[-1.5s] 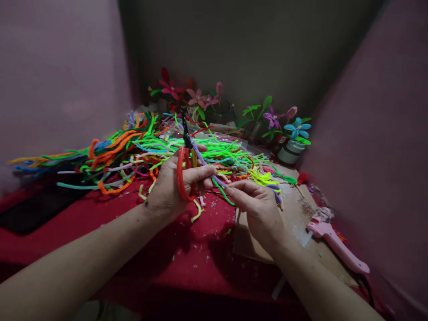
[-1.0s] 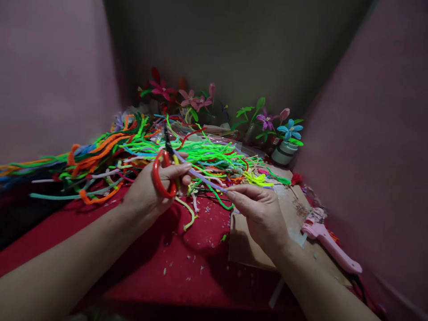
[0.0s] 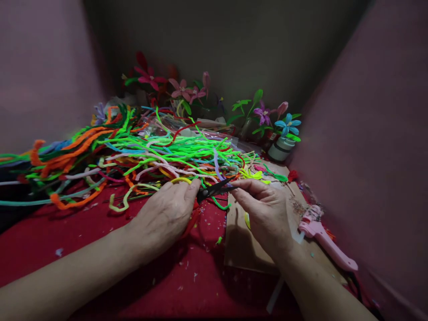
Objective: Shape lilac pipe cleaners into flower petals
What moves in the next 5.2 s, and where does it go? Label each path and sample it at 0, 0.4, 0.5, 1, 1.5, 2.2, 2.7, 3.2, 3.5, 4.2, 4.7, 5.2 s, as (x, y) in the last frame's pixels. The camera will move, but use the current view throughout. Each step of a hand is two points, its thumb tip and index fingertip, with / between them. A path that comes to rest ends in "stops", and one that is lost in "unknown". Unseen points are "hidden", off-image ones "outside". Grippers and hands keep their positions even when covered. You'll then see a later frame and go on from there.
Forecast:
scissors with red and yellow handles: (199, 196) (199, 197) (199, 196) (200, 198) (200, 199) (200, 198) (200, 198) (184, 180) (173, 169) (122, 136) (123, 137) (116, 136)
lilac pipe cleaner: (221, 180) (220, 182) (219, 181) (218, 183) (219, 184) (218, 183) (218, 183) (213, 183) (198, 188) (185, 174) (192, 172) (197, 173)
left hand: (186, 198)/(198, 187) (185, 199)/(197, 187) (185, 198)/(196, 188) (185, 202)/(196, 192) (186, 201)/(197, 192) (184, 202)/(195, 193) (184, 202)/(196, 190) (203, 196)/(201, 183) (205, 186)/(201, 176) (164, 155)/(154, 146) (164, 153)/(151, 148) (151, 142)/(143, 136)
right hand: (232, 190)/(228, 188) (231, 191)/(229, 189) (232, 190)/(229, 189) (232, 190)/(231, 193) (230, 195)/(228, 195) (231, 192)/(227, 190) (228, 194)/(224, 191) (225, 195)/(223, 195) (215, 206)/(211, 208) (224, 192)/(223, 201) (230, 189)/(231, 198) (236, 179)/(235, 185)

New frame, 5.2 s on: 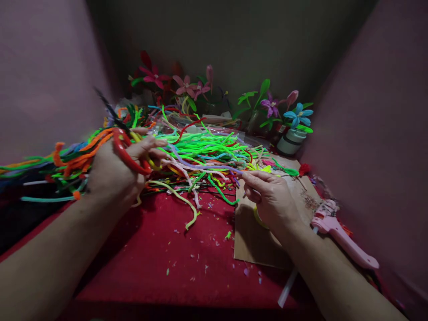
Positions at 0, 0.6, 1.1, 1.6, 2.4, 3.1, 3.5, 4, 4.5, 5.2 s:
scissors with red and yellow handles: (125, 135) (222, 162) (220, 166) (218, 166) (197, 172) (200, 175) (200, 175) (202, 175) (201, 176) (201, 179)
lilac pipe cleaner: (204, 169) (227, 180) (225, 184) (225, 185) (230, 174) (235, 177) (236, 177) (240, 176) (233, 177) (231, 177)
left hand: (158, 139)/(151, 134) (229, 180)/(228, 160) (233, 188)/(226, 165) (233, 188)/(227, 169) (185, 175)/(203, 164) (183, 176)/(202, 164) (180, 176)/(201, 165) (183, 179)/(202, 166) (182, 179)/(201, 166) (181, 182)/(204, 168)
right hand: (243, 174)/(243, 180) (234, 184)/(234, 187) (231, 188)/(233, 191) (230, 191)/(230, 191) (241, 180)/(245, 183) (241, 181)/(249, 187) (241, 179)/(249, 185) (245, 176)/(249, 181) (243, 178)/(249, 183) (241, 179)/(243, 182)

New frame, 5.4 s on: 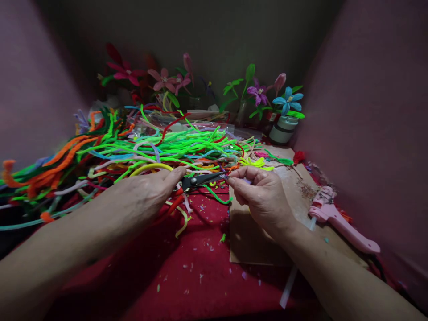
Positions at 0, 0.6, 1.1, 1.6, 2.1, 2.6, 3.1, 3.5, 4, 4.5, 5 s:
scissors with red and yellow handles: (185, 184) (188, 206) (191, 228) stops
lilac pipe cleaner: (217, 177) (195, 175) (205, 184) (200, 172) (219, 187) (224, 198) (221, 201) (221, 212) (212, 204) (212, 200) (215, 198)
right hand: (229, 179)/(231, 184) (231, 177)/(232, 181) (221, 187)/(218, 190) (241, 164)/(237, 171) (224, 182)/(222, 184) (232, 173)/(237, 179) (259, 151)/(266, 157) (260, 149)/(268, 156) (213, 203)/(213, 205) (212, 202)/(212, 202) (215, 207)/(215, 206)

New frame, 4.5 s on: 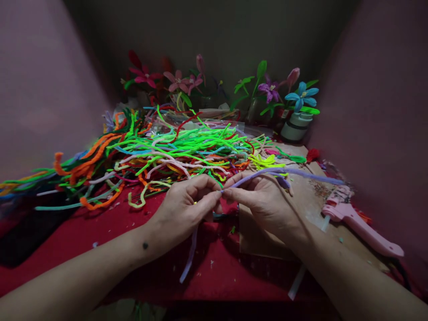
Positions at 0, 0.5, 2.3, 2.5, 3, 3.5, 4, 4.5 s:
scissors with red and yellow handles: (215, 217) (215, 217) hidden (193, 167) (207, 184) (209, 188) stops
lilac pipe cleaner: (223, 191) (226, 190) (235, 179) (237, 177) (246, 165) (247, 167) stops
left hand: (224, 193)/(223, 201) (216, 201)/(220, 201) unknown
right hand: (223, 192)/(223, 193) (226, 198)/(226, 196) (239, 181)/(237, 181) (237, 178)/(235, 179) (242, 169)/(239, 170) (240, 173)/(237, 173) stops

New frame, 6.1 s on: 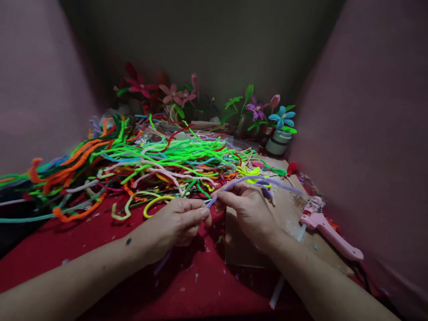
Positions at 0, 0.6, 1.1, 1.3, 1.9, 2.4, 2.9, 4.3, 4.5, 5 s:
lilac pipe cleaner: (217, 195) (224, 206) (223, 193) (216, 204) (205, 242) (201, 246) (204, 221) (206, 191) (206, 190) (202, 184)
left hand: (215, 212)/(208, 226) (216, 218)/(206, 229) (205, 206)/(203, 218) (208, 212)/(204, 225) (179, 197)/(180, 199) (173, 177)/(173, 194) (201, 202)/(205, 202) (212, 185)/(208, 189) (211, 186)/(209, 192) (213, 191)/(209, 202)
right hand: (219, 193)/(219, 197) (254, 162)/(262, 169) (223, 184)/(220, 178) (215, 196)/(215, 184) (201, 249)/(191, 233) (202, 261)/(198, 246) (200, 227)/(204, 214) (204, 210)/(201, 222) (208, 209)/(205, 220) (208, 201)/(204, 219)

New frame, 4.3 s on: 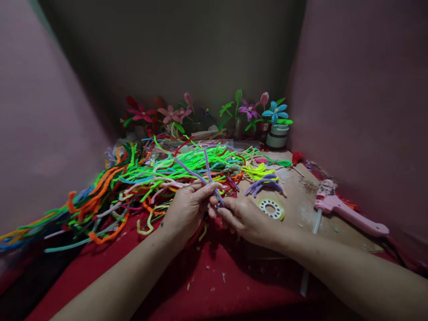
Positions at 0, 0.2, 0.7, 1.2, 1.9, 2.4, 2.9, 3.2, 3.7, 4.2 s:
lilac pipe cleaner: (217, 193) (216, 192) (212, 187) (213, 188) (211, 186) (217, 196) (218, 197) (219, 198) (225, 196) (234, 206)
left hand: (221, 185)/(218, 190) (220, 187)/(219, 193) (222, 191)/(221, 202) (223, 190)/(220, 202) (222, 188)/(218, 196) (223, 191)/(218, 200) (225, 194)/(217, 206) (226, 193)/(216, 206) (223, 197)/(226, 197) (220, 209)/(220, 213)
right hand: (218, 210)/(217, 222) (222, 209)/(221, 220) (220, 202)/(219, 218) (223, 205)/(220, 211) (219, 203)/(227, 212) (220, 204)/(225, 211) (222, 207)/(221, 215) (223, 207)/(223, 217) (223, 201)/(228, 208) (222, 209)/(232, 220)

